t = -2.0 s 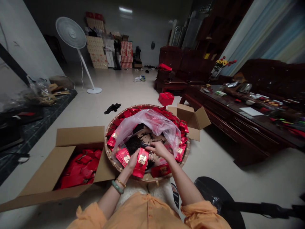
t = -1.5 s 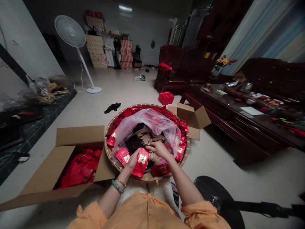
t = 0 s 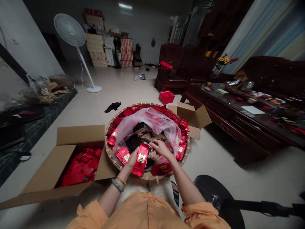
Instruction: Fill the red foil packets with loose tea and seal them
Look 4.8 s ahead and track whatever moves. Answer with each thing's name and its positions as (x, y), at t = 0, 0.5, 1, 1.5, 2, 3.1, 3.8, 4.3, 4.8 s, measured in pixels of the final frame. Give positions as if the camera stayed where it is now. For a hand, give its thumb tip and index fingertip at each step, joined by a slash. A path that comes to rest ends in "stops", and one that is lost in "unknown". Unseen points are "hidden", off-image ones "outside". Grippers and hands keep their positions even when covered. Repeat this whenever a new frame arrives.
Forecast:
red foil tea packet with gold label: (141, 160) (142, 159) (143, 164) (144, 164) (174, 118) hidden hidden hidden hidden
black corded handheld heat sealer: (153, 145) (160, 147) (165, 150) stops
red foil tea packet with gold label: hidden hidden hidden hidden (123, 156) (129, 158) (142, 155) (143, 159) (144, 161)
left hand: (140, 147)/(148, 154) (141, 146)/(149, 154) (145, 149)/(150, 157) (146, 149)/(150, 156) (139, 147)/(144, 149) (124, 157)/(127, 148) (136, 152)/(138, 148) (138, 152)/(139, 146) (140, 154)/(142, 153)
right hand: (150, 143)/(151, 146) (158, 145)/(161, 143) (146, 146)/(149, 151) (151, 150)/(150, 151) (176, 130)/(177, 129) (150, 164)/(150, 162) (143, 153)/(141, 152) (141, 156)/(138, 150) (145, 155)/(142, 155)

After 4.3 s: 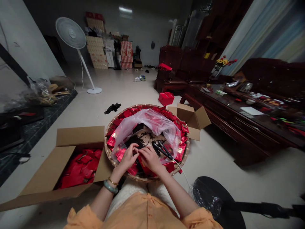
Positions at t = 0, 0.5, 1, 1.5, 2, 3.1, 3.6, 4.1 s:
red foil tea packet with gold label: (142, 160) (143, 162) (144, 160) (146, 160) (147, 157) (144, 146) stops
left hand: (137, 153)/(138, 147) (139, 154)/(141, 153) (143, 158)/(146, 159) (145, 159)/(145, 161) (146, 159)/(148, 163) (137, 141)/(137, 143) unknown
right hand: (141, 157)/(137, 151) (145, 156)/(142, 156) (145, 156)/(144, 157) (146, 159)/(145, 159) (149, 150)/(148, 151) (145, 150)/(147, 138) (150, 148)/(147, 140) (154, 146)/(149, 139)

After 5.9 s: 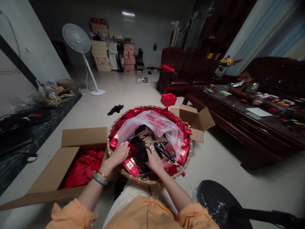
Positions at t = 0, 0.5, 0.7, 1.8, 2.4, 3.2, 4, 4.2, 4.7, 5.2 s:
red foil tea packet with gold label: (132, 150) (133, 152) (133, 152) (139, 149) hidden hidden (144, 142) (144, 142) (143, 141) (143, 145)
handful of dark loose tea leaves: hidden hidden hidden (152, 142) (149, 137) (149, 136) (147, 137) (147, 137) hidden hidden
left hand: (129, 147)/(129, 148) (131, 152)/(131, 154) (129, 154)/(131, 154) (141, 150)/(143, 151) (144, 145)/(146, 146) (145, 144)/(146, 144) (145, 145)/(146, 144) (145, 144)/(146, 144) (144, 145)/(145, 145) (143, 145)/(144, 145)
right hand: (147, 164)/(146, 150) (136, 151)/(136, 139) (136, 151)/(135, 144) (157, 136)/(154, 137) (152, 130)/(149, 132) (154, 128)/(149, 130) (155, 129)/(149, 129) (154, 128)/(148, 129) (146, 132)/(141, 132) (145, 146)/(141, 143)

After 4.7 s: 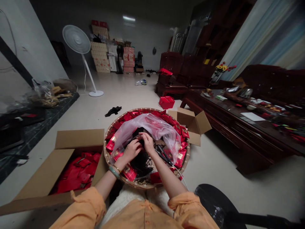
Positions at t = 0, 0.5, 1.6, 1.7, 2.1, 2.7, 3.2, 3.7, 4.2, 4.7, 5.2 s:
red foil tea packet with gold label: (141, 144) (141, 148) (141, 149) (141, 148) hidden hidden hidden (139, 149) stops
left hand: (141, 148)/(142, 147) (140, 148)/(141, 148) (138, 149)/(141, 149) (139, 149)/(141, 149) (138, 149)/(141, 148) (140, 151)/(142, 153) (138, 149)/(139, 151) (135, 148)/(138, 148) (136, 150)/(140, 149) stops
right hand: (143, 134)/(139, 134) (142, 149)/(139, 146) (149, 150)/(149, 150) (148, 144)/(148, 143) (143, 141)/(138, 138) (141, 152)/(143, 151) (142, 150)/(140, 148) (139, 161)/(140, 155) (147, 158)/(145, 156) (144, 143)/(141, 140) (142, 150)/(141, 148)

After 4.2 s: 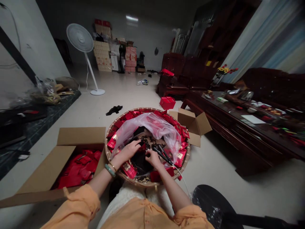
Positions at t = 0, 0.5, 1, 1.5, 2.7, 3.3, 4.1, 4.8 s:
red foil tea packet with gold label: (142, 148) (142, 147) (141, 149) (139, 149) (142, 152) (135, 151) (140, 162) (140, 154)
left hand: (137, 148)/(141, 148) (138, 149)/(142, 149) (138, 147)/(141, 149) (139, 147)/(141, 144) (146, 162)/(143, 156) (138, 157)/(136, 152) (145, 157)/(144, 156) (144, 157)/(142, 149)
right hand: (147, 157)/(145, 155) (145, 141)/(142, 138) (143, 149)/(142, 147) (143, 145)/(144, 146) (144, 158)/(144, 156) (145, 141)/(144, 141) (137, 144)/(144, 148) (146, 148)/(145, 145)

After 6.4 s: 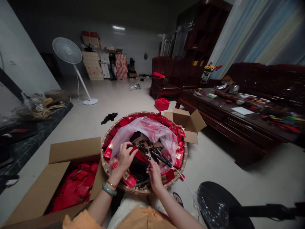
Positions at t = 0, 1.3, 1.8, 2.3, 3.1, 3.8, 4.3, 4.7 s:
red foil tea packet with gold label: (140, 156) (151, 150) (142, 150) (145, 145) (154, 150) (141, 151) (140, 154) hidden
handful of dark loose tea leaves: hidden hidden hidden (136, 158) (135, 158) (132, 151) (133, 149) (130, 146)
left hand: (136, 149)/(135, 151) (142, 154)/(144, 152) (135, 152)/(137, 149) (133, 152)/(134, 151) (134, 151)/(136, 152) (137, 153)/(137, 153) (136, 153)/(136, 152) (125, 140)/(130, 140)
right hand: (151, 160)/(147, 162) (161, 143)/(154, 146) (139, 151)/(142, 142) (148, 143)/(148, 138) (164, 144)/(156, 145) (145, 153)/(148, 145) (138, 159)/(136, 157) (135, 158)/(134, 157)

